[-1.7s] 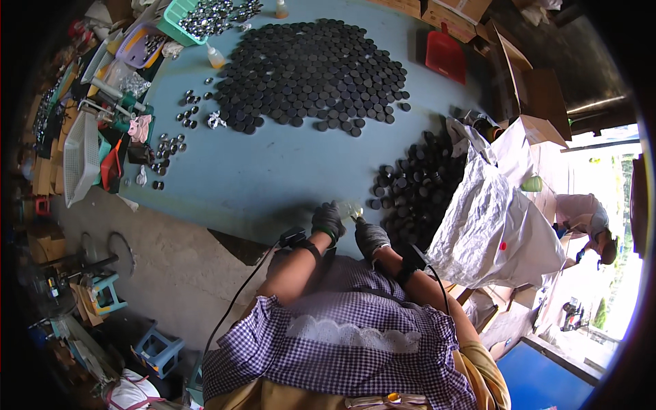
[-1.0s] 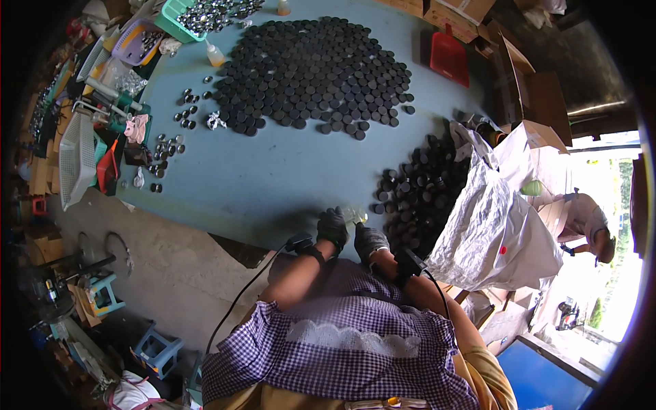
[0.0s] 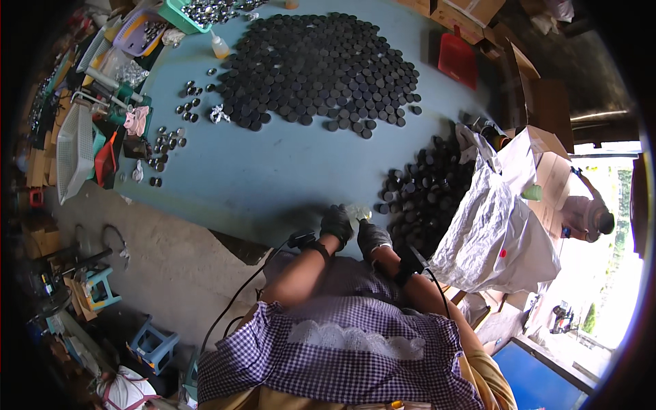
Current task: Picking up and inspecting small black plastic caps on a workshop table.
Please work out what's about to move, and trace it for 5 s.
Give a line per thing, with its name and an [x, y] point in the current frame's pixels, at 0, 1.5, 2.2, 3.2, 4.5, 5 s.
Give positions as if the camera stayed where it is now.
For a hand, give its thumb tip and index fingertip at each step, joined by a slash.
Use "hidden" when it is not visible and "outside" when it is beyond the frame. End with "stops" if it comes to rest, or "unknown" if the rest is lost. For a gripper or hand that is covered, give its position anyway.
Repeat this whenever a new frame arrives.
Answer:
left hand: [348, 227]/[342, 210] [350, 232]/[344, 211] [353, 233]/[345, 211] [359, 236]/[355, 211] [347, 219]/[342, 205] [348, 219]/[344, 207]

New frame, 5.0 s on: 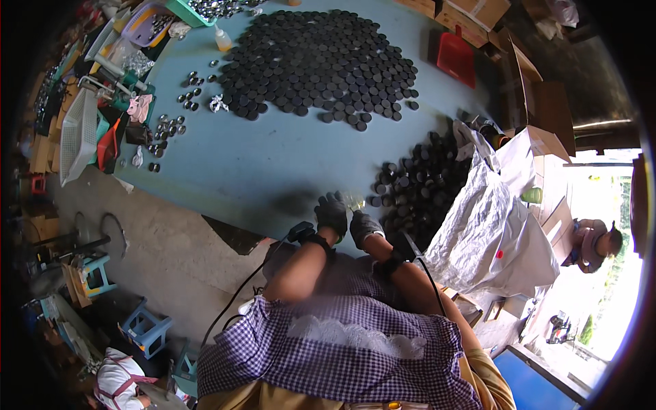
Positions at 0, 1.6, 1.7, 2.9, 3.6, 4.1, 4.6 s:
small knife with yellow handle: [354, 210] [353, 213] [353, 213] [354, 215] [353, 215] [359, 222] [354, 214]
left hand: [338, 210]/[335, 197] [341, 216]/[334, 196] [341, 216]/[334, 196] [345, 218]/[337, 195] stops

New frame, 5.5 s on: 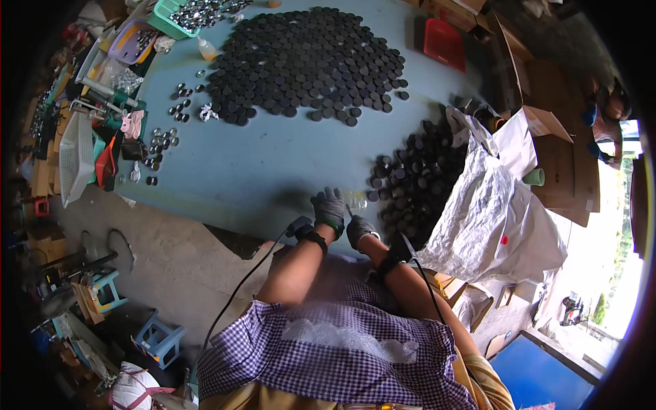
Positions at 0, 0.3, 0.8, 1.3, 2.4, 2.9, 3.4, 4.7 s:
small knife with yellow handle: [351, 212] [350, 210] [368, 216] [367, 212] [350, 205] [349, 205] [350, 208] [368, 231]
left hand: [334, 205]/[335, 190] [335, 202]/[334, 189] [338, 207]/[328, 186] [338, 207]/[330, 188] [340, 203]/[333, 189] [339, 203]/[332, 187] [336, 199]/[334, 189] [352, 220]/[341, 189]
right hand: [353, 233]/[353, 230] [353, 231]/[354, 227] [366, 221]/[366, 221] [365, 217]/[367, 217] [348, 210]/[354, 210] [354, 208]/[358, 209] [355, 213]/[359, 214] [366, 245]/[369, 240]

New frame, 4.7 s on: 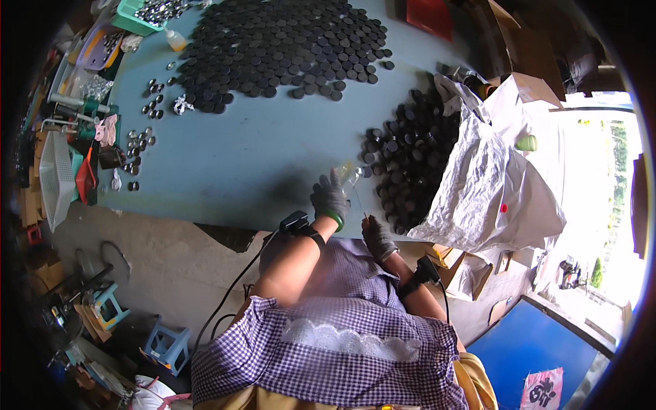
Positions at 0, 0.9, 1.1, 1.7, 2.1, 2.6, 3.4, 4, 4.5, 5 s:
right hand: [362, 225]/[364, 219] [361, 223]/[364, 220] [360, 222]/[362, 220] [360, 220]/[360, 223] [361, 217]/[360, 220] [363, 220]/[360, 219] [367, 214]/[369, 217] [367, 212]/[373, 212] [365, 206]/[370, 208] [364, 204]/[365, 203]

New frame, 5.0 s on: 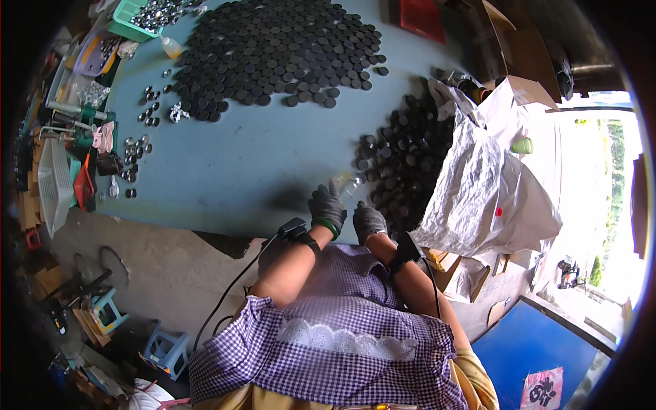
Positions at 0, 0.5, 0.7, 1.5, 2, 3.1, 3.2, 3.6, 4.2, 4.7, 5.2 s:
small knife with yellow handle: [358, 204] [360, 198] [357, 197] [353, 191] [356, 190] [358, 201] [350, 199] [345, 200] [351, 203] stops
left hand: [343, 210]/[328, 181] [347, 209]/[335, 177] [345, 209]/[335, 177] [342, 201]/[330, 179] [345, 202]/[330, 178] [347, 212]/[334, 188] [337, 207]/[329, 183] [328, 203]/[321, 183] [333, 198]/[331, 187] [340, 209]/[328, 185] [344, 209]/[331, 185]

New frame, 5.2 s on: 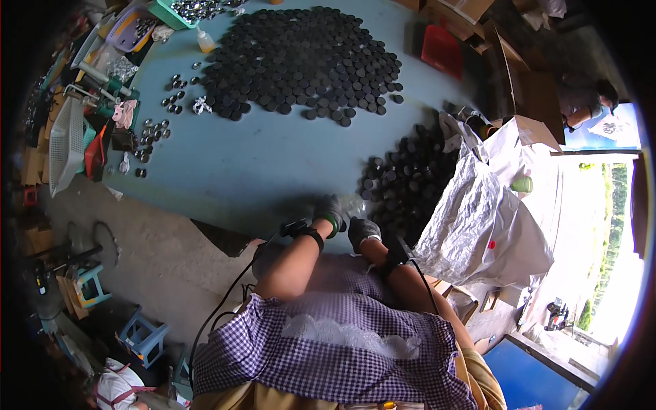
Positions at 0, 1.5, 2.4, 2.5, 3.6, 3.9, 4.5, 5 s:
small knife with yellow handle: [351, 217] [355, 221] [352, 216] [351, 216] [345, 204] [347, 208] stops
left hand: [344, 224]/[334, 200] [333, 216]/[327, 195] [332, 216]/[328, 196] [331, 216]/[328, 195] [335, 215]/[327, 195] stops

